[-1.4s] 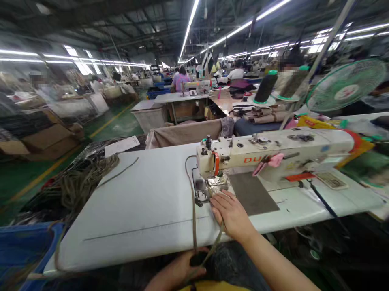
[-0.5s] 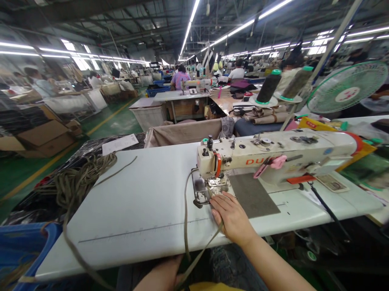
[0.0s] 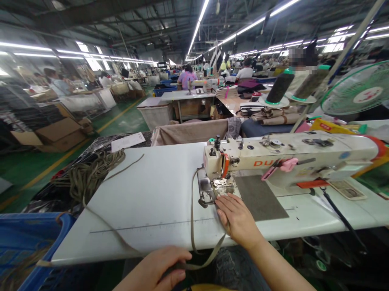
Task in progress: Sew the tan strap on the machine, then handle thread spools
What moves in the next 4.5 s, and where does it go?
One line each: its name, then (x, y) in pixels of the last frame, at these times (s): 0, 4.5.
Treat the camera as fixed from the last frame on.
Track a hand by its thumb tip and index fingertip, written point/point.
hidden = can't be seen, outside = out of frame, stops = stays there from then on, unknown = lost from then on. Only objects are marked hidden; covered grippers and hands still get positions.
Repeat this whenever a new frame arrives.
long olive-tan strap: (207, 262) (180, 243)
left hand: (184, 271)/(190, 261) (152, 260)/(154, 256)

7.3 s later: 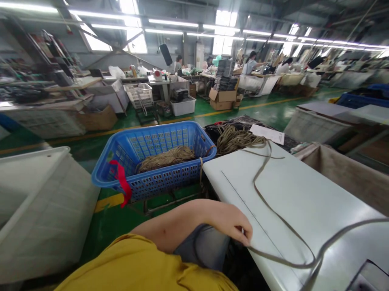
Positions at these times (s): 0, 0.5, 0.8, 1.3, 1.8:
long olive-tan strap: (274, 258) (265, 257) (265, 259) (264, 289) (254, 269)
left hand: (246, 248)/(242, 246) (226, 237)/(226, 234) unknown

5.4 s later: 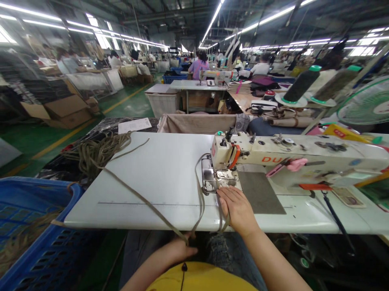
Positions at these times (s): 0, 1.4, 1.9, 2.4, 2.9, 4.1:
long olive-tan strap: (184, 238) (178, 238) (176, 238) (176, 239) (171, 243) (198, 243)
left hand: (204, 249)/(199, 243) (194, 238)/(189, 244) (192, 237)/(193, 234) (192, 239)/(194, 236) (188, 240)/(189, 248) (175, 248)/(179, 247)

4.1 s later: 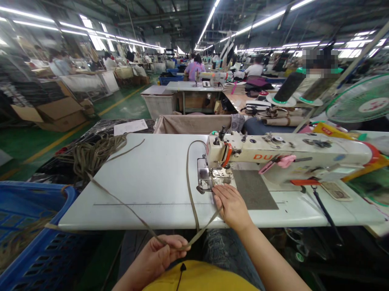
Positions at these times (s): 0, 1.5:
long olive-tan strap: (193, 240) (168, 251)
left hand: (171, 245)/(175, 244) (104, 254)/(145, 212)

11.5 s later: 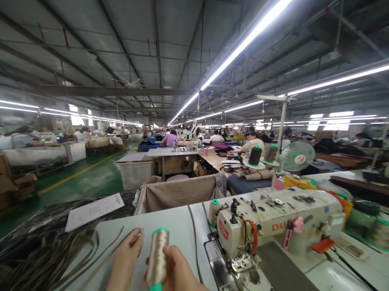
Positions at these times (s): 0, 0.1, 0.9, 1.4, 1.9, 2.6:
light tan strap: (106, 260) (110, 259) outside outside (111, 268) (101, 261)
beige thread spool with green core: (158, 258) (164, 254) (161, 246) (162, 249) (165, 249) (169, 243)
left hand: (142, 233)/(140, 231) (146, 232)/(143, 229) (153, 231)/(152, 227) (161, 235)/(158, 232) (158, 235)/(158, 233) (140, 229)/(138, 227)
right hand: (165, 244)/(151, 257) (167, 243)/(157, 250) (164, 246)/(162, 236) (166, 247)/(162, 239) (171, 242)/(163, 240) (178, 238)/(169, 241)

